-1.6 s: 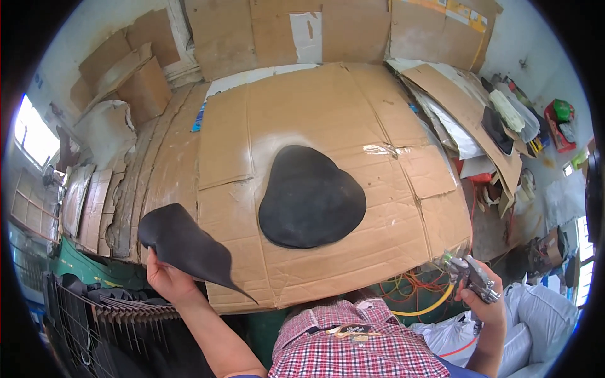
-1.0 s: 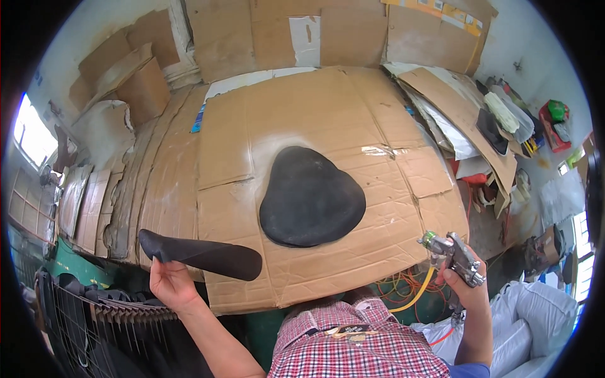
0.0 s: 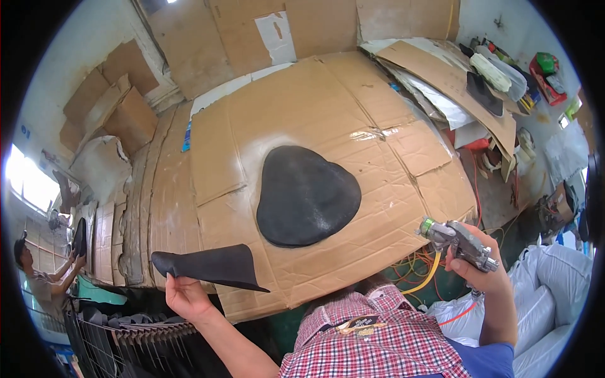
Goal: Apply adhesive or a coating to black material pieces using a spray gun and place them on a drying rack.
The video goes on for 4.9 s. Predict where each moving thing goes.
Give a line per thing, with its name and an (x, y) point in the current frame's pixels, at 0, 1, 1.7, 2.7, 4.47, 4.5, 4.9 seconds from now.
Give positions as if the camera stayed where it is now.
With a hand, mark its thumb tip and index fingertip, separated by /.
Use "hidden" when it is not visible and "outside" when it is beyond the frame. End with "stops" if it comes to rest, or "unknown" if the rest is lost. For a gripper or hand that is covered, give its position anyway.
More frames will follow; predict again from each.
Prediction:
metal spray gun: (461, 245) (447, 220) (313, 237) (283, 248) (270, 257) (268, 257) (268, 262)
black saddle-shaped piece: (212, 266) (212, 267) (105, 242) hidden (101, 358) stops
black saddle-shaped piece: (305, 198) (305, 198) (305, 198) (305, 198) (118, 370) (119, 372) (121, 366)
left hand: (168, 277)/(165, 263) (172, 279)/(168, 268) (45, 271)/(43, 264) (76, 330)/(72, 328) outside outside outside
right hand: (451, 271)/(448, 239) (441, 239)/(436, 209) (315, 254)/(309, 239) (285, 267)/(272, 246) (280, 271)/(264, 262) stops

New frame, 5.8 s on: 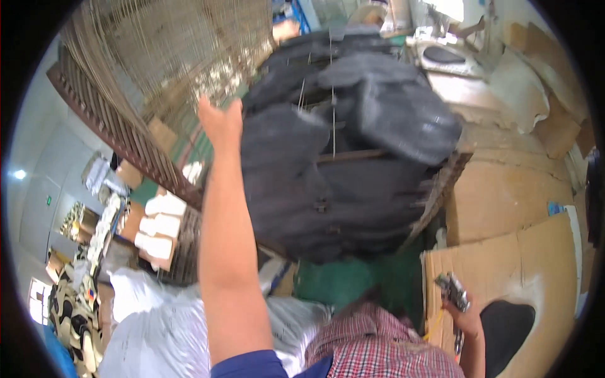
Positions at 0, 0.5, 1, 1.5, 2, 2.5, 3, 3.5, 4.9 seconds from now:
metal spray gun: (454, 291) (462, 304) (463, 314) outside outside outside outside outside outside
black saddle-shaped piece: (506, 333) (506, 333) (506, 333) (506, 333) (506, 333) (506, 333) (506, 333) (506, 333) (533, 333)
hinged wire rack shelf: (194, 71) (194, 29) (339, 55) (435, 97) (444, 97) stops
left hand: (235, 96)/(204, 91) (165, 71)/(127, 82) (278, 127)/(263, 117) (459, 146)/(461, 122) (491, 257)/(497, 244) (469, 265)/(472, 258) (475, 291)/(477, 289) (480, 299)/(484, 294) (542, 295)/(551, 283)
right hand: (447, 303)/(451, 287) (452, 311)/(455, 304) (452, 322)/(460, 307) outside outside outside outside outside outside

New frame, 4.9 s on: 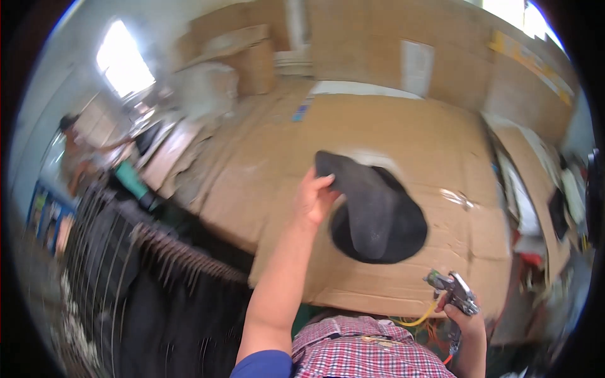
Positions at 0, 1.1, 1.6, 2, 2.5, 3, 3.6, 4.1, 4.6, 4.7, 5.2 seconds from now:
metal spray gun: (456, 292) (445, 282) (468, 320) (465, 331) (486, 321) (481, 311) (478, 325) (487, 312) (485, 292) (478, 289) (428, 261)
black saddle-shaped piece: (402, 227) (402, 227) (402, 227) (402, 227) (402, 227) (402, 227) (407, 210) (394, 215) (391, 198) (378, 188) (90, 169)
left hand: (330, 179)/(327, 159) outside (240, 233)/(225, 216) (277, 239)/(266, 223) (298, 246)/(294, 237) (331, 235)/(327, 228) (335, 231)/(333, 230) (342, 237)/(330, 228) (363, 205)/(358, 189) (361, 180)/(355, 164) (62, 206)/(61, 202)
right hand: (446, 308)/(450, 279) (444, 303)/(434, 273) (455, 330)/(464, 305) (450, 346)/(458, 317) (472, 331)/(483, 306) (469, 326)/(478, 297) (465, 339)/(476, 311) (473, 328)/(482, 302) (476, 305)/(484, 279) (467, 301)/(473, 275) (428, 279)/(423, 261)

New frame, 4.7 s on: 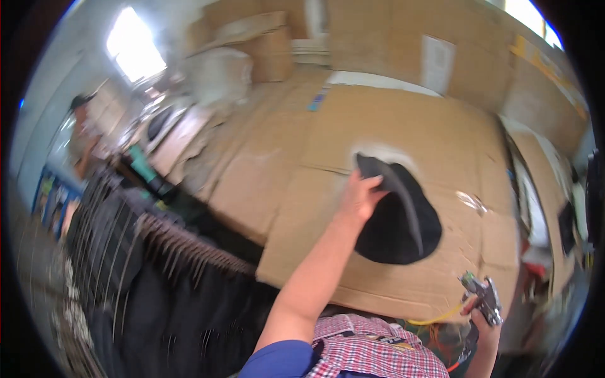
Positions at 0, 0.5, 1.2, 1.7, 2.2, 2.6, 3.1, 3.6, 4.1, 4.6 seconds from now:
metal spray gun: (484, 299) (440, 268) (397, 272) (474, 293) (485, 344) (478, 319) (488, 324) (479, 338) (496, 331) (494, 322)
black saddle-shaped piece: (395, 192) (99, 161) (93, 286) stops
black saddle-shaped piece: (392, 236) (392, 236) (392, 236) (392, 236) (392, 236) (392, 236) (392, 236) (392, 236) (409, 219) (411, 217)
left hand: (375, 179)/(369, 163) (64, 202)/(63, 199) (107, 326)/(104, 325) (199, 254)/(191, 247) (273, 237)/(265, 231) (293, 243)/(285, 238) (317, 239)/(317, 234) (340, 234)/(335, 225) (346, 229)/(344, 225) (357, 229)/(353, 217)
right hand: (473, 310)/(481, 283) (437, 287)/(434, 268) (397, 293)/(387, 266) (461, 305)/(468, 281) (468, 354)/(482, 328) (460, 332)/(474, 305) (471, 339)/(485, 312) (468, 350)/(479, 325) (480, 345)/(496, 319) (481, 333)/(492, 310)

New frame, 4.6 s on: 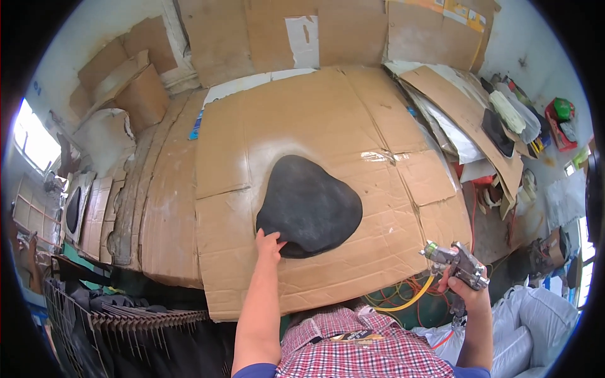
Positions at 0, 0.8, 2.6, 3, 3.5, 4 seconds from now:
metal spray gun: (458, 265) (311, 261) (401, 275) (440, 284) (412, 276) (432, 301)
black saddle-shaped piece: (308, 205) (31, 278) hidden hidden hidden hidden
right hand: (449, 283)/(450, 253) (318, 278)/(307, 263) (386, 298)/(389, 268) (425, 304)/(429, 272) (399, 295)/(403, 261) (424, 315)/(425, 286)

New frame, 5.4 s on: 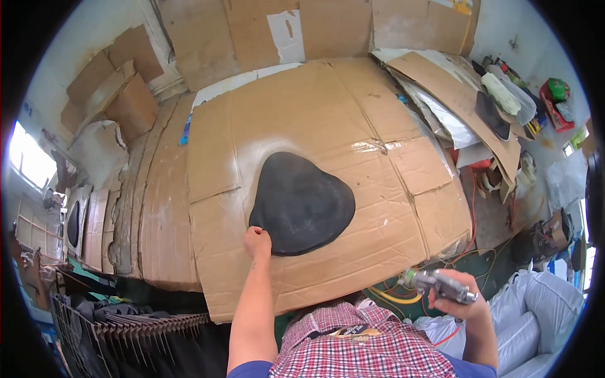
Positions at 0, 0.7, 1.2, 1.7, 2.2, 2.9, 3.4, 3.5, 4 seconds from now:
metal spray gun: (441, 285) (457, 262) (400, 242) (328, 258) (221, 297) (318, 272) (418, 278) (440, 264) (412, 271)
black saddle-shaped piece: (301, 204) (299, 202) (249, 171) (62, 212) hidden hidden hidden hidden hidden
left hand: (261, 234)/(260, 233) (274, 234)/(266, 226) (228, 156)/(218, 142) (38, 197)/(34, 187) unknown
right hand: (436, 302)/(435, 270) (448, 278)/(448, 250) (396, 261)/(389, 235) (330, 278)/(318, 255) (229, 318)/(214, 294) (319, 294)/(306, 266) (415, 295)/(409, 267) (427, 283)/(427, 254) (400, 293)/(400, 260)

